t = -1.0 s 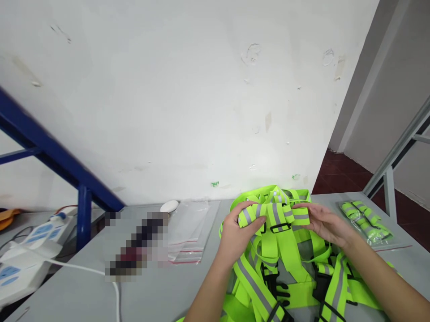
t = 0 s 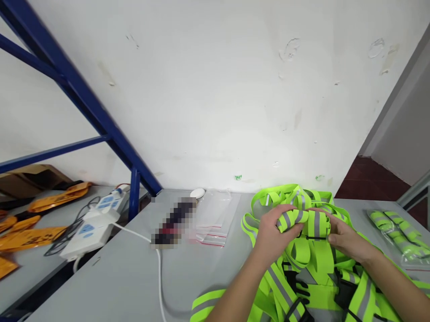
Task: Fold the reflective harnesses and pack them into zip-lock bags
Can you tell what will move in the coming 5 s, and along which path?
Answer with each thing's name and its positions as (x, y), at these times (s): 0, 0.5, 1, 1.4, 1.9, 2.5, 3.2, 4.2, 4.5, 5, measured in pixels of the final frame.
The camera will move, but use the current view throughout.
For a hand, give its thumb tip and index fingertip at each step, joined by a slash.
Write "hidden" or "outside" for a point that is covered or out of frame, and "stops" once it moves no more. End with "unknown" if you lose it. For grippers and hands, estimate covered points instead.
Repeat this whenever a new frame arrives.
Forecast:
neon green reflective harness: (306, 225) (308, 223) (311, 219) (314, 216) (314, 214) (321, 213) (327, 213) (313, 225) (313, 227) (334, 199)
left hand: (301, 224)/(297, 210) (310, 230)/(289, 197) (288, 206)/(282, 194) (300, 223)/(283, 197) (286, 208)/(291, 206) (310, 224)/(319, 217) (302, 195)/(305, 184) unknown
right hand: (321, 233)/(308, 213) (312, 224)/(310, 212) (318, 215)/(311, 201) (320, 209)/(313, 202) (324, 208)/(316, 202) (331, 208)/(326, 198) (336, 208)/(334, 200) (319, 231)/(310, 211) (323, 229)/(313, 212) (354, 193)/(344, 178)

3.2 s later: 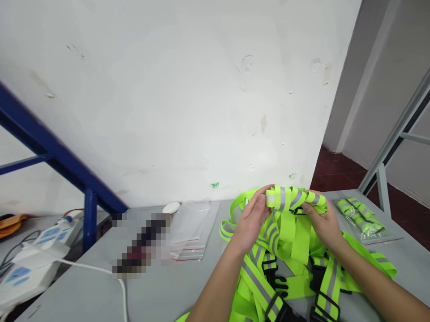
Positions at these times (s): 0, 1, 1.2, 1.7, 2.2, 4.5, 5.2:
neon green reflective harness: (294, 207) (283, 221) (283, 223) (299, 194) (288, 207) (283, 219) (288, 222)
right hand: (301, 202)/(301, 195) (289, 226)/(280, 208) (293, 223)/(281, 209) (314, 186)/(305, 174) (309, 197)/(300, 185) (286, 216)/(275, 209) (290, 230)/(280, 210)

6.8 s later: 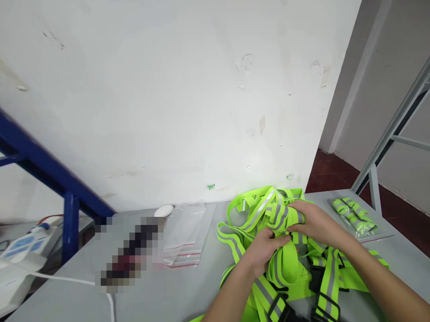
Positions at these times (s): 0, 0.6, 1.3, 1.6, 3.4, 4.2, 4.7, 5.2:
neon green reflective harness: (284, 224) (276, 222) (286, 227) (281, 223) (294, 232) (296, 233) (275, 273) (299, 247)
clear zip-lock bag: (183, 226) (183, 226) (183, 226) (183, 226) (184, 235) (247, 220) (269, 218) (255, 224)
left hand: (294, 234)/(293, 231) (277, 222)/(277, 220) (289, 223)/(282, 214) (280, 220)/(277, 218) (165, 271)/(182, 245) (272, 214)/(268, 221) (279, 222)/(274, 230) (273, 219)/(269, 229)
right hand: (289, 226)/(283, 211) (291, 229)/(273, 224) (286, 225)/(285, 215) (283, 224)/(283, 217) (290, 235)/(291, 225) (301, 234)/(296, 218) (287, 292)/(269, 272) (295, 255)/(291, 230)

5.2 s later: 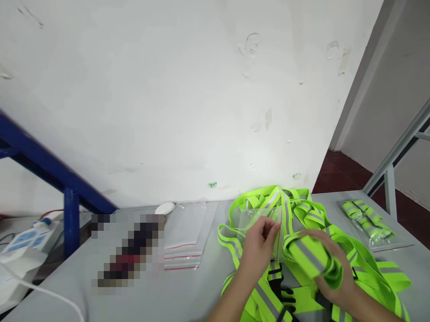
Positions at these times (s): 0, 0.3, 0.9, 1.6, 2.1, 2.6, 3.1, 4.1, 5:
neon green reflective harness: (310, 259) (296, 243) (299, 239) (297, 249) (296, 244) (301, 237) (300, 242) (303, 243) (297, 245)
clear zip-lock bag: (260, 227) (258, 227) (267, 226) (255, 225) (260, 210) (261, 218) (286, 187) (276, 201) (268, 211)
left hand: (279, 223)/(275, 233) (283, 224)/(283, 231) (284, 225)/(284, 227) (285, 234)/(279, 238) (274, 225)/(280, 223) (280, 233)/(288, 229) (272, 222)/(274, 220) (279, 230)/(280, 240) (293, 231)/(283, 215)
right hand: (305, 268)/(301, 239) (296, 240)/(288, 224) (300, 225)/(292, 220) (301, 261)/(287, 230) (296, 253)/(288, 219) (295, 241)/(294, 208) (299, 230)/(303, 207) (299, 225)/(294, 213) (293, 244)/(295, 213)

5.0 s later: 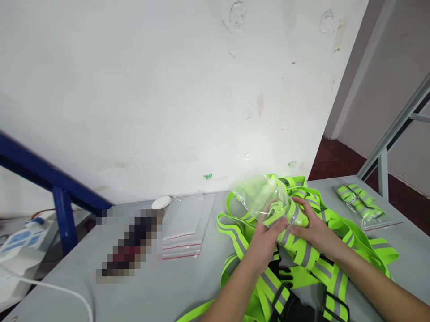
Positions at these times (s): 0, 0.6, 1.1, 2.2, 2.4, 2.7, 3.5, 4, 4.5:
neon green reflective harness: (292, 229) (283, 218) (271, 207) (283, 208) (283, 208) (286, 201) (289, 206) (282, 215) (281, 217)
clear zip-lock bag: (262, 198) (251, 204) (263, 203) (281, 205) (283, 206) (284, 201) (287, 208) (281, 218) (281, 218)
left hand: (287, 216)/(278, 202) (269, 205)/(272, 202) (287, 214)/(286, 208) (300, 236)/(301, 228) (292, 230)/(289, 219) (273, 224)/(284, 212) (265, 214)/(269, 209) (265, 212)/(262, 209) (260, 210)/(262, 202)
right hand: (287, 228)/(290, 200) (290, 230)/(292, 200) (290, 229)/(281, 206) (301, 225)/(302, 233) (300, 222)/(299, 230) (293, 225)/(291, 230) (292, 232)/(284, 233) (282, 253)/(284, 230) (298, 226)/(297, 230)

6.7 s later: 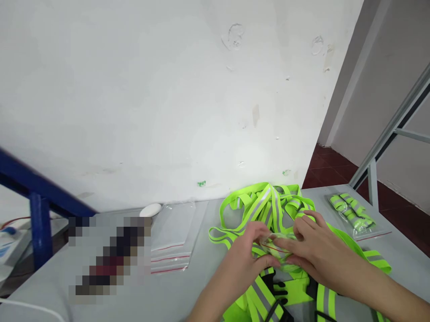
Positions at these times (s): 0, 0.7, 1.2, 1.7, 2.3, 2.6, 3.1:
neon green reflective harness: (284, 249) (290, 246) (290, 252) (290, 254) (292, 252) (291, 253) (300, 254)
clear zip-lock bag: (282, 246) (288, 241) (289, 248) (290, 248) (292, 246) (292, 247) (300, 249)
left hand: (275, 260)/(270, 237) (277, 230)/(278, 234) (278, 235)/(279, 244) (274, 233)/(276, 237) (285, 235)/(283, 231) (282, 235)/(278, 230) (306, 227)/(309, 235)
right hand: (289, 250)/(278, 246) (286, 259)/(284, 235) (288, 262)/(292, 246) (294, 239)/(296, 230) (305, 231)/(308, 232) (311, 232)/(313, 236) (308, 228)/(316, 235)

